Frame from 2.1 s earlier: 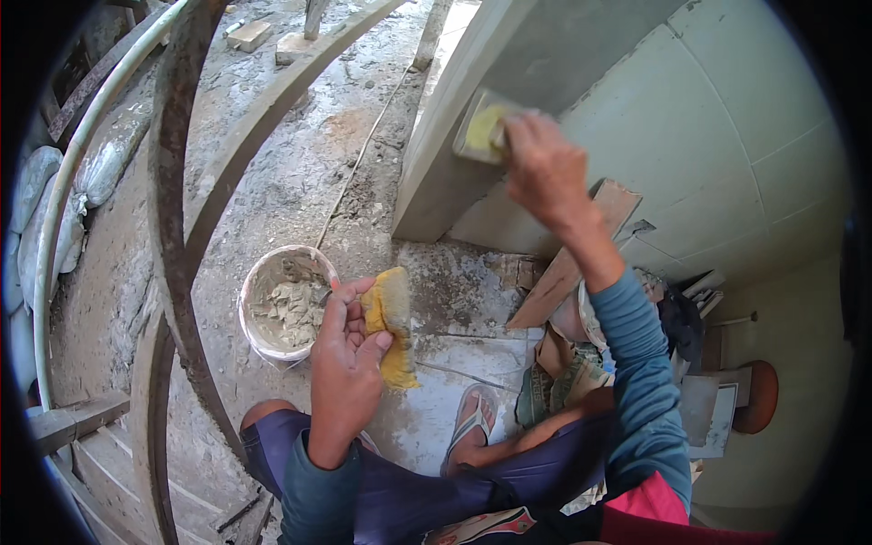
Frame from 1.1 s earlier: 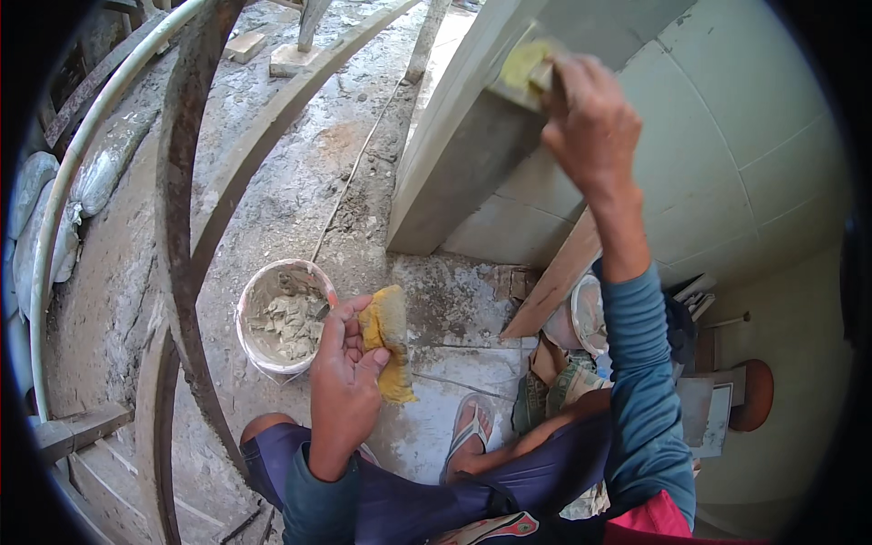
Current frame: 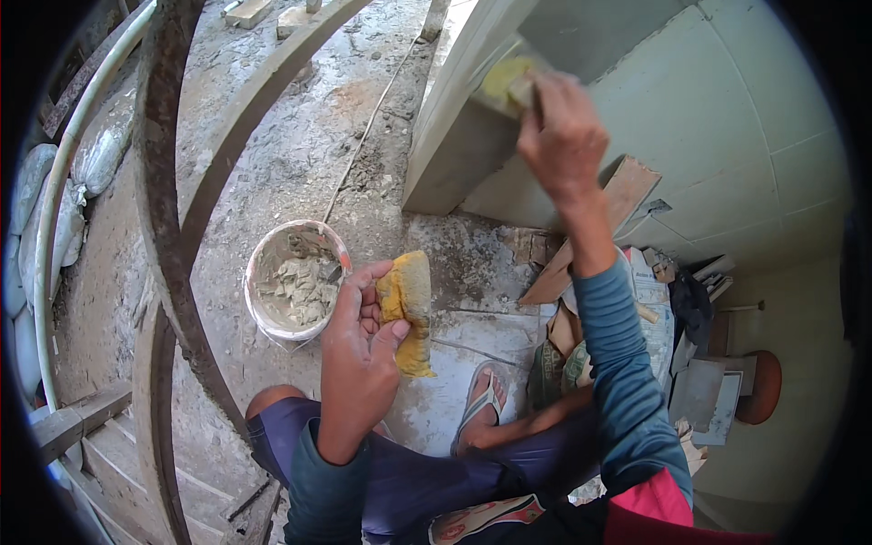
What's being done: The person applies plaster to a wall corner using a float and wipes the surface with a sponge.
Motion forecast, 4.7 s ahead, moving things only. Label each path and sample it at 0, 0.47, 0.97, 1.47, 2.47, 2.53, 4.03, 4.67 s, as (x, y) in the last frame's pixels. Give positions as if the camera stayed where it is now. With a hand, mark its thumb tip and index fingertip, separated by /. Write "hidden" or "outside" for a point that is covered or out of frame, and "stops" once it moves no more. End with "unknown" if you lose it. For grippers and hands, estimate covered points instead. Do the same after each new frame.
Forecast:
small yellowish plastering float: (511, 83) (503, 131) (573, 43) (450, 176) (457, 172) (436, 207) hidden hidden
worn yellow sponge: (407, 311) (400, 312) (397, 312) (405, 312) (414, 315) (409, 318) (353, 272) (359, 275)
left hand: (402, 324)/(390, 262) (398, 324)/(384, 264) (392, 322)/(379, 262) (399, 322)/(388, 263) (405, 327)/(380, 266) (401, 330)/(382, 267) (351, 271)/(329, 229) (353, 267)/(334, 229)
right hand: (538, 101)/(537, 76) (500, 152)/(522, 134) (582, 62)/(608, 40) (475, 181)/(472, 159) (475, 182)/(470, 159) (451, 218)/(446, 196) unknown

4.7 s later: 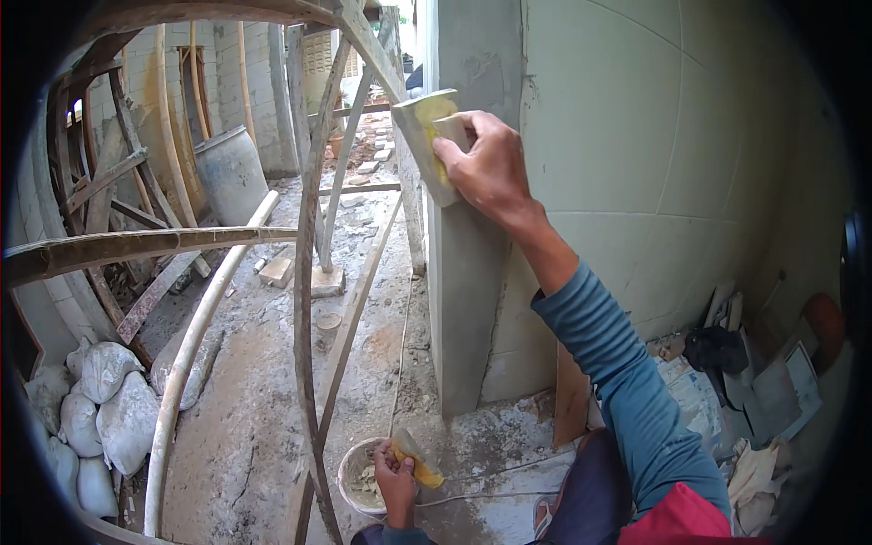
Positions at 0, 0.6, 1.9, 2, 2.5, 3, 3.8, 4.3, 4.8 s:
small yellowish plastering float: (431, 140) (468, 271) (482, 241) (482, 141) outside (467, 327) (467, 427) (454, 381) outside
worn yellow sponge: (416, 461) (428, 459) (451, 443) (447, 446) (444, 432) (442, 447) (413, 448) (408, 478) (412, 427)
left hand: (410, 457)/(393, 437) (422, 452)/(406, 431) (441, 441)/(427, 423) (439, 441)/(425, 426) (439, 430)/(431, 408) (437, 445)/(430, 422) (406, 445)/(382, 433) (411, 473)/(387, 458) (403, 423)/(372, 383)
right hand: (459, 121)/(472, 105) (503, 270)/(488, 255) (515, 235)/(496, 218) (518, 149)/(498, 128) outside (494, 327)/(480, 310) (476, 435)/(475, 422) (464, 375)/(473, 369) outside

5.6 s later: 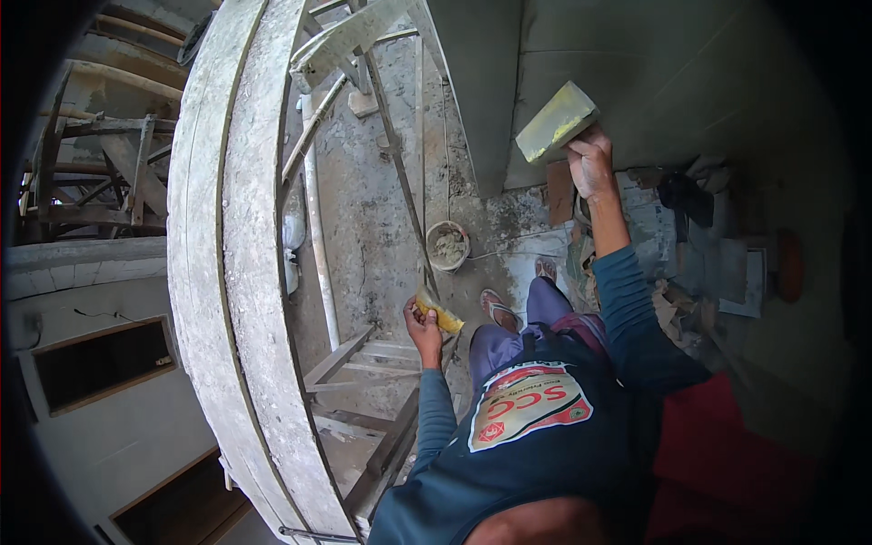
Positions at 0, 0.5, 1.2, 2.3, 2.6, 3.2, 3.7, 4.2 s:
small yellowish plastering float: (557, 123) (538, 205) (587, 215) (501, 56) (459, 26) (492, 24) outside (507, 39)
worn yellow sponge: (437, 312) (439, 304) (450, 319) (469, 314) (459, 307) (441, 282) stops
left hand: (430, 308)/(415, 293) (432, 300)/(418, 285) (441, 322)/(426, 301) (460, 316)/(437, 307) (449, 309)/(428, 302) (432, 281)/(414, 267) (436, 282)/(419, 265) (442, 282)/(425, 265)
right hand: (567, 137)/(568, 107) (549, 206)/(544, 188) (588, 214)/(584, 200) (519, 67)/(521, 38) (476, 47)/(487, 20) (503, 36)/(505, 4) outside (513, 38)/(508, 15)

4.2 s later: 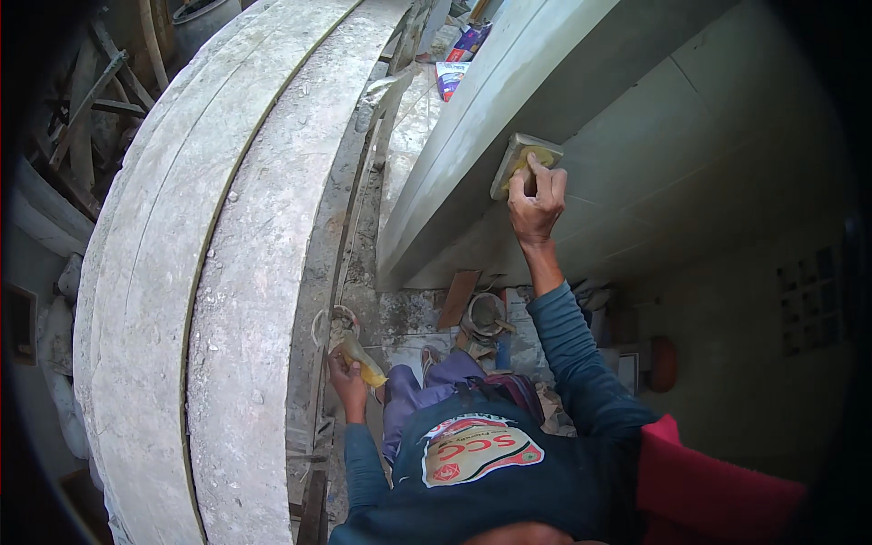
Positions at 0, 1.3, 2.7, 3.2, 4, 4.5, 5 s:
small yellowish plastering float: (525, 165) (556, 117) (507, 187) (501, 156) (586, 194) (558, 238) hidden
worn yellow sponge: (361, 361) (363, 359) (357, 361) (364, 362) outside hidden (506, 177)
right hand: (527, 165)/(538, 148) (553, 133)/(559, 108) (511, 194)/(517, 174) (509, 176)/(516, 156) (588, 210)/(602, 195) (562, 245)/(570, 234) unknown

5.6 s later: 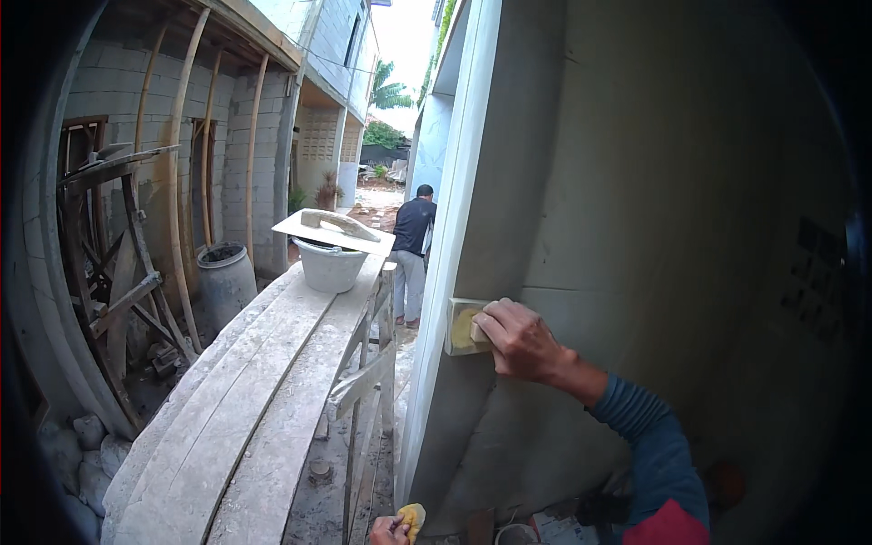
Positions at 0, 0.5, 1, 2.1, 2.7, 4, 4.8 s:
small yellowish plastering float: (469, 327) (545, 86) (535, 74) (541, 17) (521, 136) (539, 386) (542, 386)
worn yellow sponge: (410, 519) (417, 522) (406, 523) (414, 528) (420, 518) (498, 12) (446, 412)
left hand: (408, 524)/(404, 519) (410, 525)/(406, 521) (400, 528)/(396, 524) (410, 534)/(408, 534) (412, 526)/(409, 523) (478, 14)/(484, 2) (441, 408)/(453, 400)
right hand: (503, 317)/(489, 302) (560, 82)/(547, 72) (537, 57)/(551, 40) outside (551, 146)/(526, 131) (558, 399)/(554, 375) (556, 398)/(557, 374)

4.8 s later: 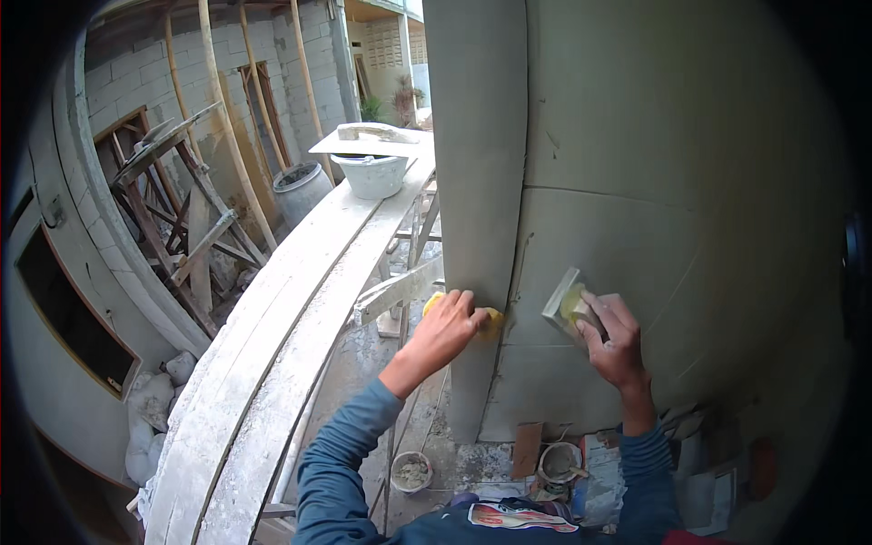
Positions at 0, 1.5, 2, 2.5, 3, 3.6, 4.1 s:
small yellowish plastering float: (570, 304) (548, 168) (530, 170) (544, 151) (524, 196) (521, 242) (558, 189)
worn yellow sponge: (470, 317) (429, 452) stops
left hand: (466, 313)/(479, 306) (418, 455)/(419, 448) stops
right hand: (585, 321)/(587, 293) (556, 164)/(567, 138) (545, 174)/(552, 159) (550, 145)/(542, 107) (541, 206)/(524, 182) (532, 234)/(527, 206) (566, 158)/(542, 159)

